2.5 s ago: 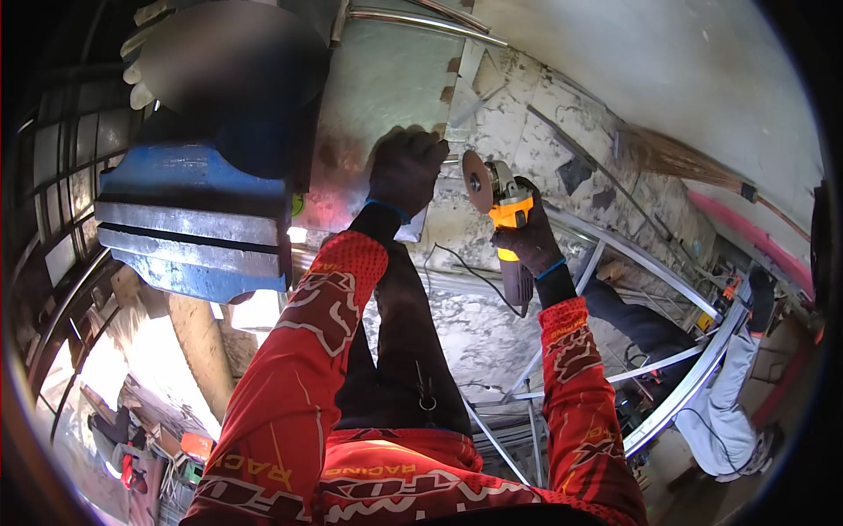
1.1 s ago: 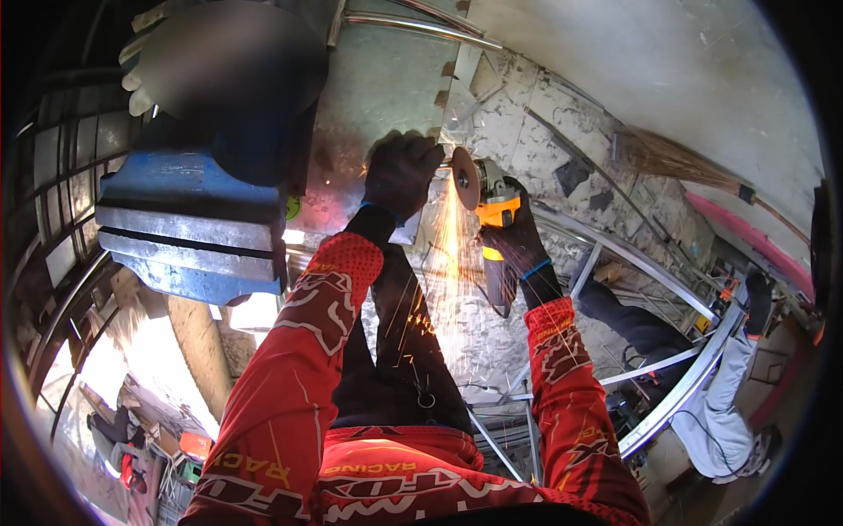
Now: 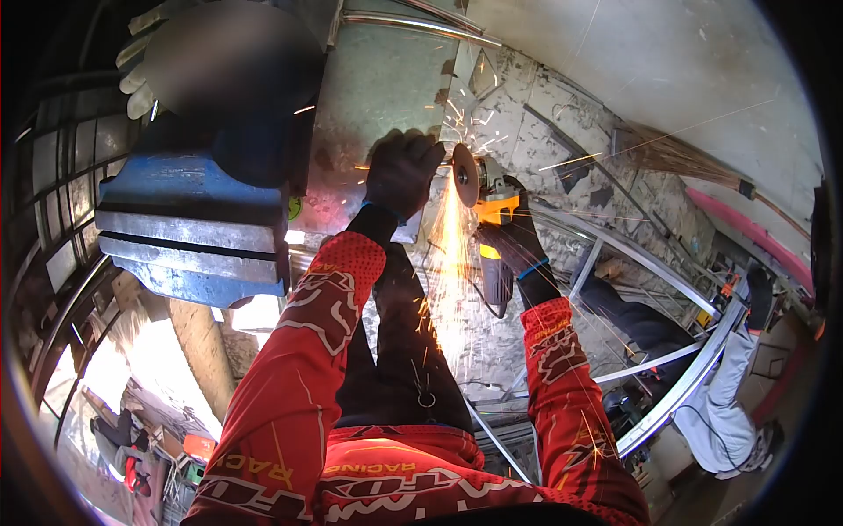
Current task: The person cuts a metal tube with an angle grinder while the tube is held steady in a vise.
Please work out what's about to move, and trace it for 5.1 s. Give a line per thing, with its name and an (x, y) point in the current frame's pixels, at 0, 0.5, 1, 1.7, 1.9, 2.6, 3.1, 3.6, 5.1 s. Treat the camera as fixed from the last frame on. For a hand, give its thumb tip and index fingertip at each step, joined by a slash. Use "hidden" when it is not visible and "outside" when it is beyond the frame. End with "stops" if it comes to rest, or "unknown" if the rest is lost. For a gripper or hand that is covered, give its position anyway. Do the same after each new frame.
yellow and black angle grinder: (494, 221) (492, 222) (493, 221) (492, 220) (492, 219) (489, 220) (489, 220) (489, 221) (483, 283)
right hand: (477, 229)/(499, 180) (476, 231)/(502, 181) (476, 233)/(500, 183) (472, 230)/(498, 183) (475, 228)/(496, 183) (472, 228)/(497, 184) (468, 231)/(497, 183) (467, 228)/(495, 181) (468, 290)/(497, 247)

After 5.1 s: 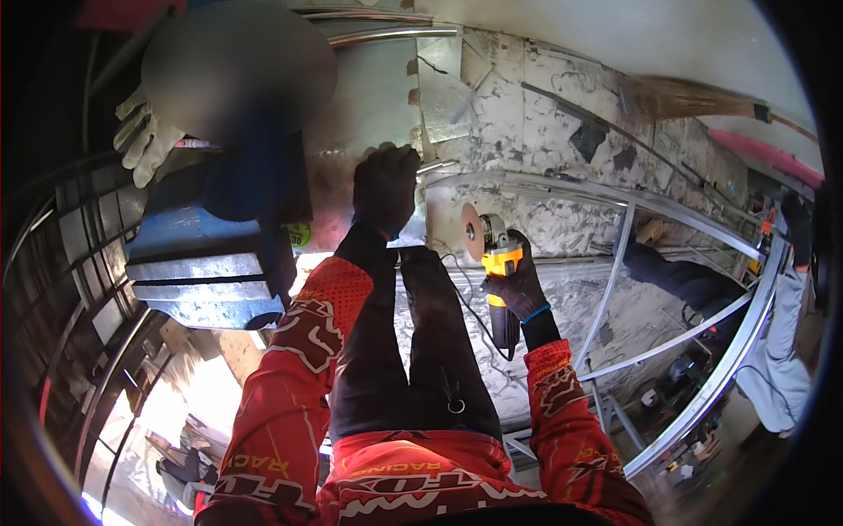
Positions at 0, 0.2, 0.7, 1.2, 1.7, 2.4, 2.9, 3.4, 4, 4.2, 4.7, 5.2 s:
short shiny metal tube: (411, 174) (413, 171) (378, 193) (405, 210) (408, 201) (410, 202) (429, 218) (429, 215) stops
left hand: (411, 175)/(414, 159) (411, 174)/(408, 163) (377, 207)/(365, 179) (405, 226)/(415, 209) (404, 212)/(406, 209) (407, 213)/(402, 205) (424, 227)/(423, 210) (428, 225)/(426, 204) (426, 226)/(424, 208) (425, 226)/(424, 204) (419, 221)/(423, 194) (418, 221)/(421, 192)
right hand: (486, 281)/(509, 232) (489, 287)/(513, 240) (499, 291)/(523, 241) (489, 293)/(513, 244) (488, 295)/(514, 246) (487, 295)/(513, 245) (483, 285)/(504, 231) (477, 285)/(500, 232) (475, 283)/(500, 230) stops

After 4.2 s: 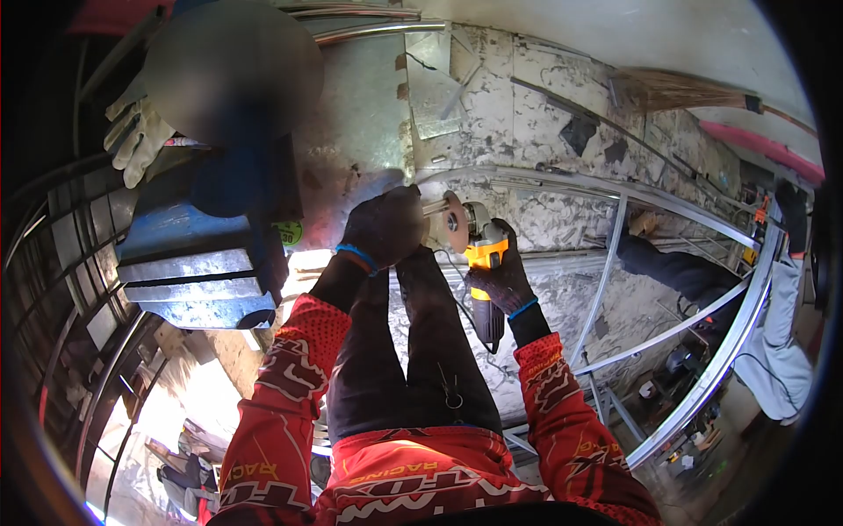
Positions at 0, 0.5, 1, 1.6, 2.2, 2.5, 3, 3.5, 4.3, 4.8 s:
yellow and black angle grinder: (485, 264) (484, 261) (483, 260) (481, 263) (480, 263) (478, 261) (479, 260) (483, 259) (500, 257) (509, 238)
short shiny metal tube: (421, 210) (421, 205) (421, 204) (419, 207) (419, 207) (414, 206) (417, 204) (408, 198) (402, 163) (407, 165)
left hand: (416, 220)/(415, 198) (410, 215)/(414, 188) (410, 215)/(412, 186) (417, 224)/(414, 192) (417, 219)/(416, 186) (417, 218)/(408, 184) (415, 213)/(416, 185) (403, 209)/(404, 197) (403, 166)/(404, 145) (406, 169)/(409, 142)
right hand: (467, 276)/(492, 222) (470, 272)/(487, 223) (469, 276)/(486, 220) (466, 279)/(483, 224) (465, 278)/(481, 223) (464, 276)/(482, 222) (464, 275)/(481, 220) (468, 275)/(486, 224) (487, 268)/(505, 221) (494, 251)/(515, 198)

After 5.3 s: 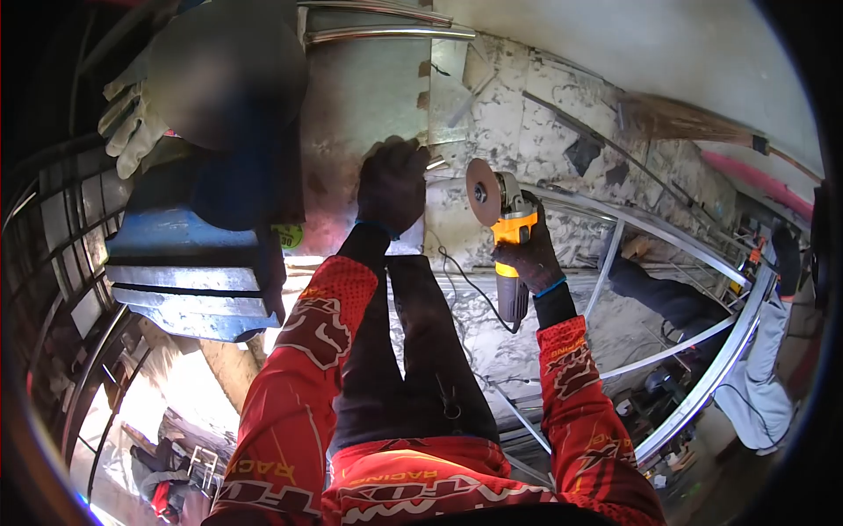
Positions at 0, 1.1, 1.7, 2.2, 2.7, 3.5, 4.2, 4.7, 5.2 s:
yellow and black angle grinder: (511, 238) (497, 235) (496, 230) (496, 229) (499, 229) (503, 230) (497, 226) stops
right hand: (496, 252)/(518, 194) (481, 248)/(503, 189) stops

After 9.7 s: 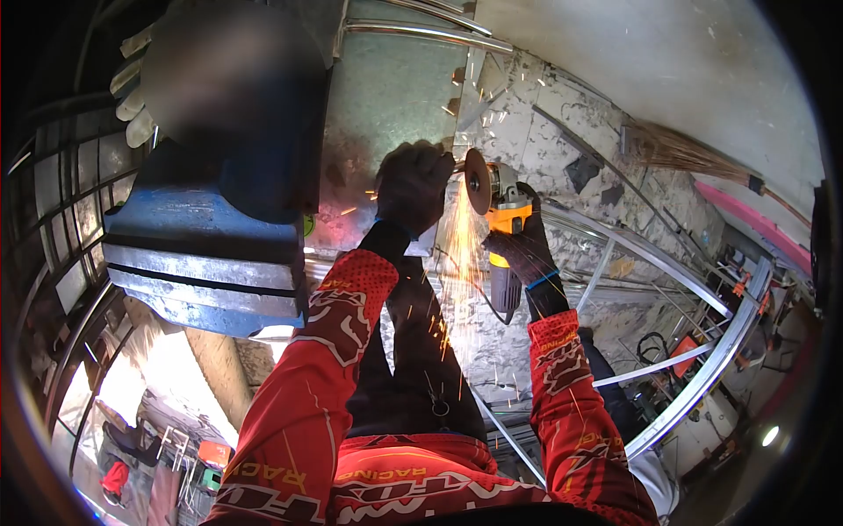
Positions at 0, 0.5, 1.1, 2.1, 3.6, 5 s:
yellow and black angle grinder: (506, 229) (505, 229) (504, 226) (503, 227) (500, 234) (509, 291)
right hand: (485, 240)/(514, 186) (482, 240)/(512, 186) (484, 239)/(513, 185) (481, 238)/(511, 186) (477, 239)/(507, 191) (496, 299)/(522, 258)

